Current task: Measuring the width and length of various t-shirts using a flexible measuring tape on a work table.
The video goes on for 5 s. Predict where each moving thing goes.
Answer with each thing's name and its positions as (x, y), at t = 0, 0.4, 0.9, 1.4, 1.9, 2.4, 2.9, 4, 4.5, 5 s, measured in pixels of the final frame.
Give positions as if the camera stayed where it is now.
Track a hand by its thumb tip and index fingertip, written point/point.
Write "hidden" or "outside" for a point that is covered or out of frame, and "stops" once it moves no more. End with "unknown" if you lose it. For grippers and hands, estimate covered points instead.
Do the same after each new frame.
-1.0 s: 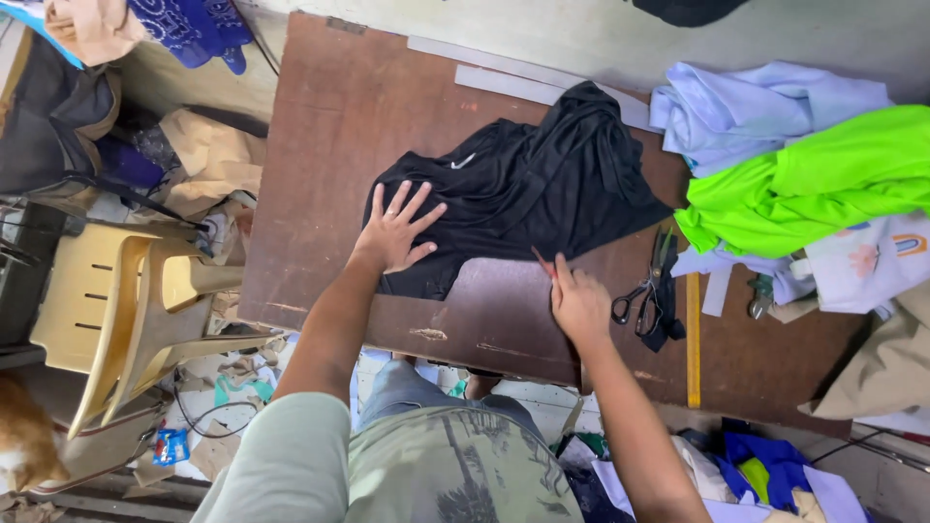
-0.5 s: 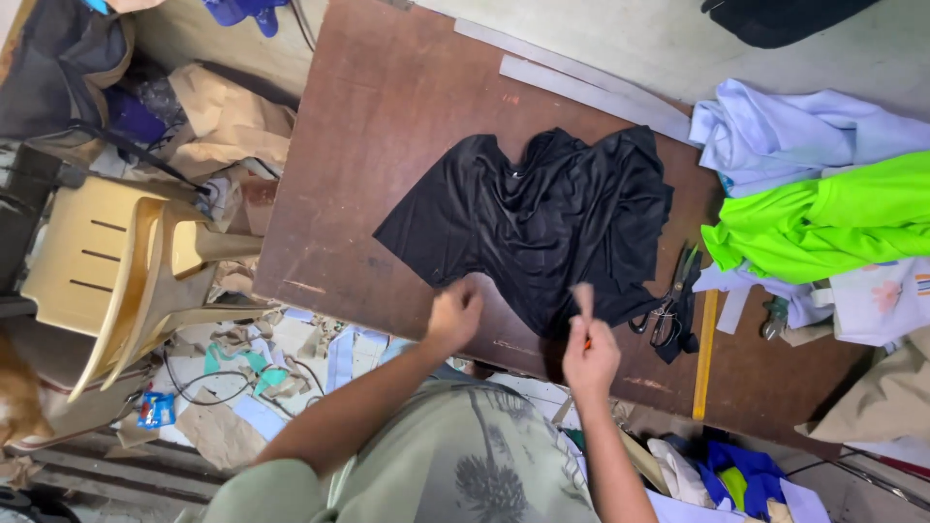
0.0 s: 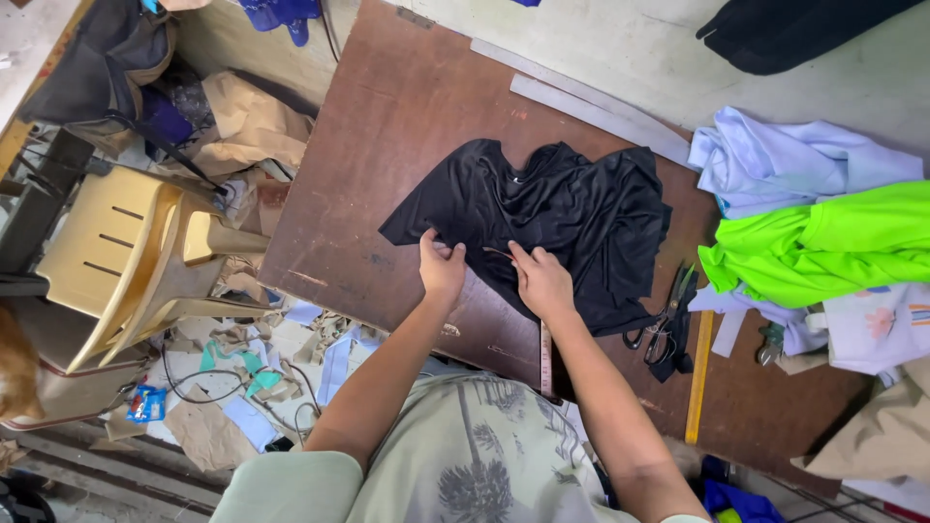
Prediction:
black t-shirt: (549, 225) (540, 228) (539, 230) (542, 236) (542, 239) (542, 239) (596, 227) (686, 188) (586, 246) (580, 250)
pink measuring tape: (545, 349) (550, 344) (531, 335) (541, 353) (525, 311) (451, 320) (514, 315) (497, 267) (454, 282) (396, 297)
left hand: (458, 245)/(434, 231) (458, 265)/(430, 245) (468, 266)/(445, 267) (463, 289)/(444, 284) (500, 326)/(496, 304) (452, 298)/(452, 306) (500, 185)/(481, 195) (586, 95)/(577, 66) (480, 179)/(478, 147) (410, 212)/(402, 186)
right hand: (514, 262)/(510, 246) (532, 273)/(528, 242) (500, 261)/(484, 236) (541, 277)/(540, 242) (520, 321)/(528, 321) (553, 344)/(558, 331) (615, 330)/(621, 329) (665, 342)/(672, 333) (492, 340)/(497, 338) (461, 419)/(450, 422)

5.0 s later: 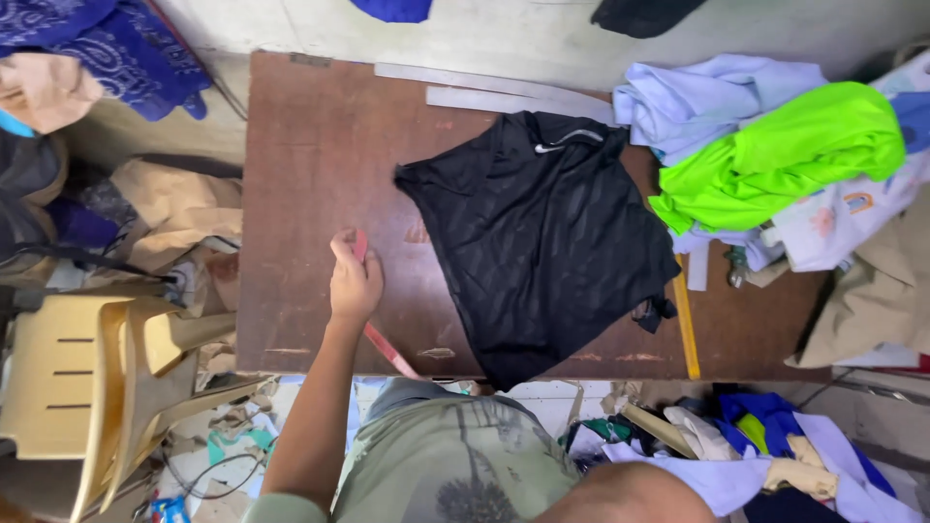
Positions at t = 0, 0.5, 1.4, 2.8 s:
pink measuring tape: (381, 341) (423, 340) (413, 313) (413, 319)
left hand: (367, 255)/(350, 233) (414, 232)/(410, 225) (426, 227)/(407, 206) (416, 204)/(404, 200)
right hand: (478, 474)/(469, 478) (613, 502)/(617, 514) (465, 207)/(445, 177) (471, 275)/(475, 255)

